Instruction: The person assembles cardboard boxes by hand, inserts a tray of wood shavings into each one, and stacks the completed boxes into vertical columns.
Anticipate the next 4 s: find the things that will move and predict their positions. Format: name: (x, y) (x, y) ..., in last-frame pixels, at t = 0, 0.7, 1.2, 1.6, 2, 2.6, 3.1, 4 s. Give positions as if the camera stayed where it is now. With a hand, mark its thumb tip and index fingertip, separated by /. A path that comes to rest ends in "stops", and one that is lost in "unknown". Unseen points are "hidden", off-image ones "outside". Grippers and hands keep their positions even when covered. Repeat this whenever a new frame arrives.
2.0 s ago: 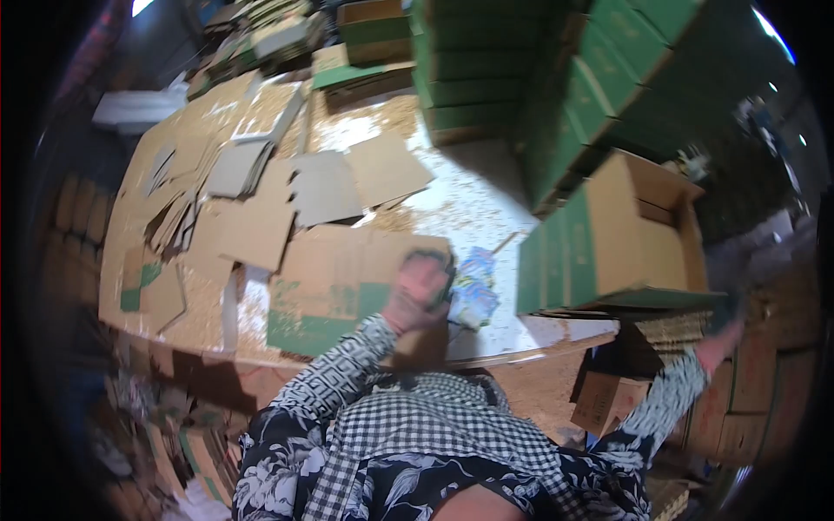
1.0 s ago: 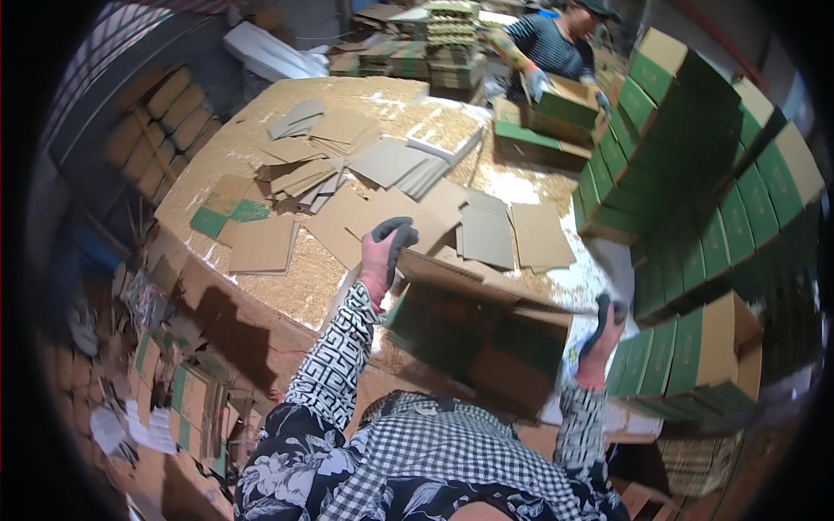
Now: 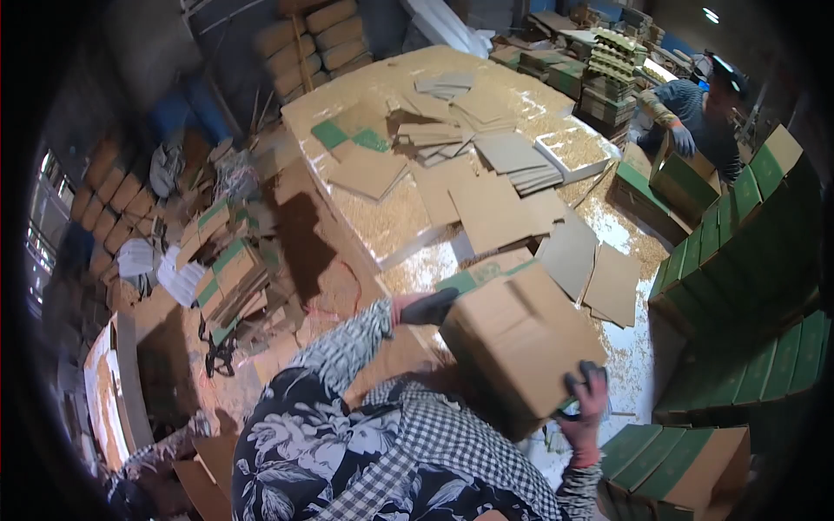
green and brown cardboard box: (521, 349) (526, 326) (523, 328) (504, 356) (491, 311) (523, 346) (519, 330) (519, 330)
white foam tray of wood shavings: (397, 228) (397, 228) (420, 236) (566, 288) (575, 345) (533, 334) (525, 324) (525, 324)
cardboard liner sheet: (489, 212) (489, 212) (489, 212) (489, 212) (489, 212) (484, 203) (529, 233) (548, 240)
small colourful printed card: hidden hidden hidden hidden hidden hidden (569, 446) (555, 318)
left hand: (455, 295)/(474, 303) (363, 248)/(340, 252) (386, 245)/(379, 228) (500, 246)/(509, 226) (490, 275)/(500, 255) (480, 245)/(486, 220) (500, 235)/(510, 227) (516, 279)/(533, 247)
right hand: (549, 411)/(568, 378) (575, 346)/(612, 321) (574, 341)/(608, 320) (643, 319)/(630, 299) (619, 377)/(630, 358) (579, 350)/(607, 342) (564, 449)/(580, 452) (557, 324)/(580, 328)

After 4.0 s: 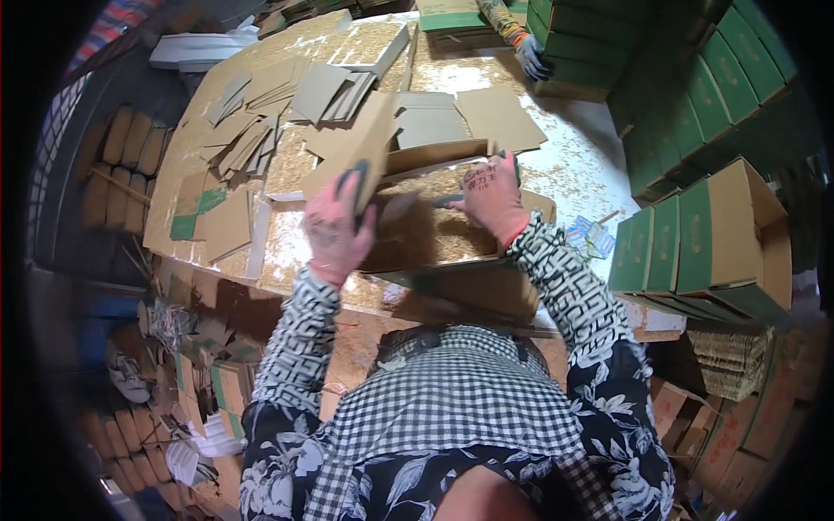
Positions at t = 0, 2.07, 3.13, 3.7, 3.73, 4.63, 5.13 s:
green and brown cardboard box: (443, 232) (730, 203) (755, 219) stops
green and brown cardboard box: (342, 235) (342, 235) (434, 191) (456, 235) (456, 233) (447, 247) (456, 236)
left hand: (369, 210)/(352, 172) (657, 285)/(686, 248) (340, 177)/(339, 166) (359, 242)/(368, 212) (385, 271)/(394, 228) (368, 240)/(361, 213) (296, 210)/(307, 213)
right hand: (453, 204)/(479, 187) (766, 266)/(762, 255) (574, 206)/(572, 201) (530, 206)/(547, 174) (501, 217)/(528, 173) (530, 216)/(518, 206) (513, 217)/(534, 169)

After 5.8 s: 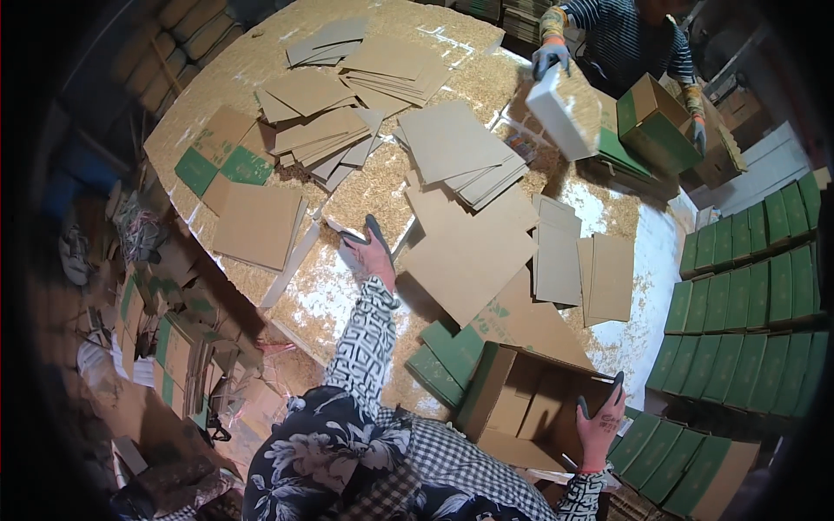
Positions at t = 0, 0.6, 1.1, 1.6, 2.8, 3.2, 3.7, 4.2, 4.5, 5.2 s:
green and brown cardboard box: (537, 410) (541, 410) (526, 460) (486, 452) (532, 410) (532, 410) (522, 382) (639, 399) hidden (734, 489)
green and brown cardboard box: (502, 332) (502, 332) (502, 332) (502, 332) (502, 332) (502, 332) (502, 332) (502, 332) (502, 332) (530, 375)
white foam tray of wood shavings: (374, 198) (368, 211) (579, 404) (547, 417) (540, 416) hidden hidden hidden hidden hidden
cardboard liner sheet: hidden hidden (503, 303) (503, 303) (525, 271) (535, 375) (510, 376) (646, 427) hidden hidden
left hand: (369, 226)/(343, 235) (329, 264)/(296, 240) (496, 389)/(504, 350) (476, 358)/(481, 341) (429, 342)/(442, 320) (481, 419)/(498, 412) (472, 375)/(467, 326) (580, 385)/(588, 362) (671, 505)/(705, 490) (599, 434)/(615, 417)
right hand: (579, 405)/(621, 380) (577, 395)/(613, 373) (654, 416)/(633, 385) (594, 439)/(615, 407) (604, 429)/(601, 419) (557, 417)/(564, 403) (556, 408)/(573, 386) (676, 481)/(692, 449) unknown

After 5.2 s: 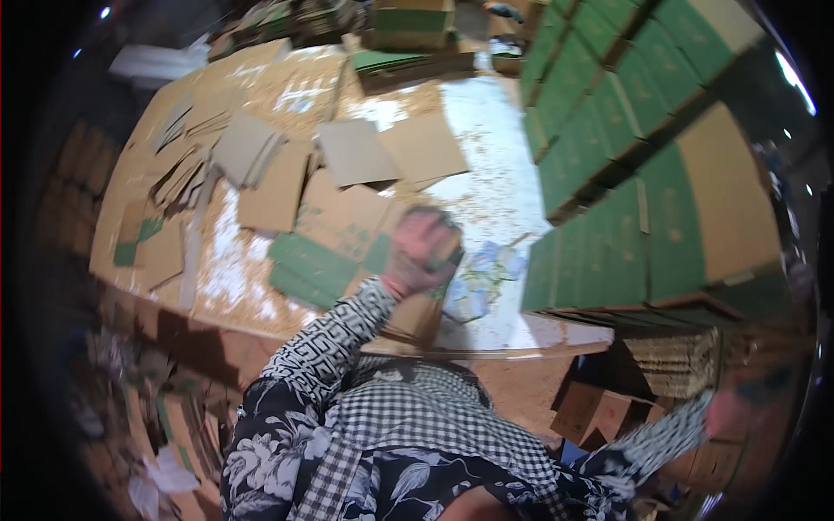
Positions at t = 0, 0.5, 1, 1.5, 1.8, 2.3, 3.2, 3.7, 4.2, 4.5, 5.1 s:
green and brown cardboard box: (358, 247) (400, 274) (393, 235) (334, 282) (371, 281) (357, 268) (383, 273) (365, 275) (342, 280) (330, 277) (336, 270)
cardboard liner sheet: hidden hidden hidden hidden hidden hidden hidden hidden hidden (365, 197) (503, 242)
bunch of brown cardboard sheets: (163, 254) (163, 254) (163, 254) (163, 254) (163, 254) (163, 254) (171, 253) (155, 170) (262, 152) (219, 134) (246, 184)
left hand: (450, 261)/(445, 233) (297, 271)/(283, 256) (234, 250)/(243, 244) (202, 241)/(204, 229) (296, 369)/(307, 327) (231, 286)/(251, 260) (189, 276)/(177, 259) (150, 216)/(160, 216) (212, 155)/(227, 145) (219, 173)/(224, 161) (244, 201)/(244, 185)
right hand: (777, 353)/(790, 339) (442, 261)/(456, 258) (451, 228)/(462, 209) (358, 276)/(366, 257) (337, 247)/(335, 197) (380, 269)/(375, 237) (387, 238)/(402, 193) (373, 250)/(389, 202) (351, 247)/(355, 219) (339, 234)/(343, 207) (363, 247)/(368, 204)

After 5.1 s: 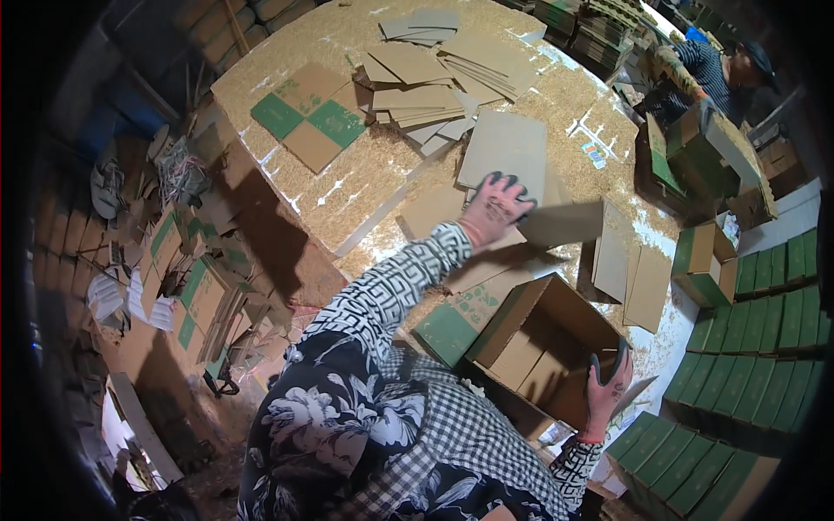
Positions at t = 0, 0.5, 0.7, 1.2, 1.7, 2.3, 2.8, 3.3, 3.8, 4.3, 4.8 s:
green and brown cardboard box: (547, 354) (538, 359) (538, 359) (538, 359) (513, 318) (544, 353) (544, 353) (544, 353) (544, 353) (532, 339) (715, 350)
white foam tray of wood shavings: (345, 195) (345, 195) (345, 195) (559, 275) (609, 396) (583, 354) (583, 354) (583, 354) hidden hidden hidden
cardboard liner sheet: (635, 393) (621, 388) (621, 388) (621, 388) (621, 388) (621, 388) (611, 380) (680, 344) (550, 340) (508, 332) (717, 386)
bunch of brown cardboard sheets: (547, 224) (449, 249) stops
small colourful printed card: hidden hidden hidden hidden hidden hidden (568, 446) (608, 416) hidden hidden hidden
left hand: (517, 224)/(526, 205) (329, 217)/(318, 216) (337, 220)/(328, 213) (478, 304)/(482, 271) (521, 309)/(528, 289) (627, 313)/(638, 292) (606, 357)/(626, 331) (651, 321)/(659, 305) (492, 355)/(507, 358) (486, 322)/(492, 277) (660, 313)/(669, 307)
right hand: (593, 366)/(627, 344) (584, 362)/(609, 342) (576, 357)/(600, 337) (622, 365)/(630, 338) (634, 442)/(648, 419) (591, 407)/(612, 402) (560, 453)/(570, 459) (601, 422)/(615, 414) (579, 382)/(593, 370) (552, 380)/(583, 353) (737, 439)/(761, 413)

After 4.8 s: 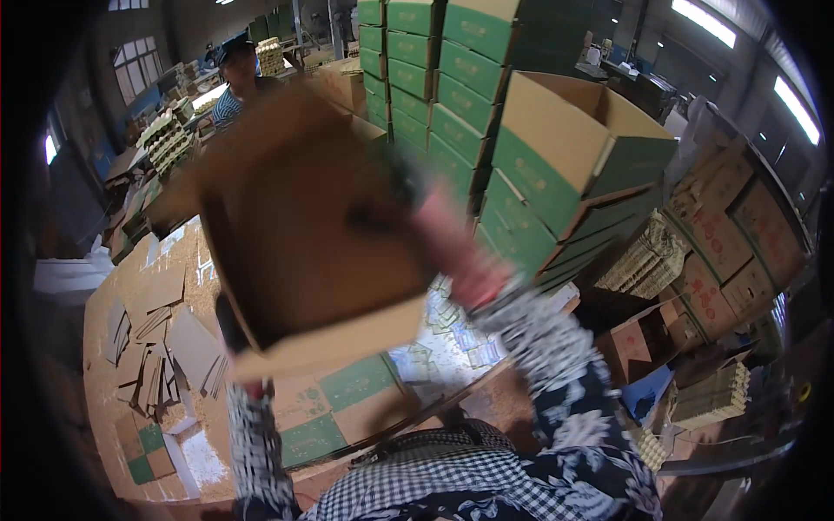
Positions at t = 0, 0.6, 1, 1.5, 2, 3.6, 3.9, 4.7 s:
green and brown cardboard box: (313, 234) (642, 97) (575, 110) stops
green and brown cardboard box: (341, 406) (341, 406) (341, 406) (312, 403) (285, 394) (274, 420) (277, 394) (265, 398)
white foam tray of wood shavings: hidden hidden hidden (165, 421) (165, 421) (165, 421) (170, 417) (187, 404)
left hand: (236, 314)/(250, 294) (573, 243)/(571, 195) (388, 300)/(366, 281) (270, 397)/(247, 401) (217, 358)/(214, 357) (256, 424)/(236, 398) (223, 412)/(234, 405) (215, 445)/(186, 438)
right hand: (369, 214)/(385, 156) (705, 114)/(687, 105) (693, 191)/(679, 183) (361, 360)/(389, 341) (389, 307)/(384, 302) (351, 351)/(343, 343) (301, 358)/(312, 337) (306, 354)/(304, 325)

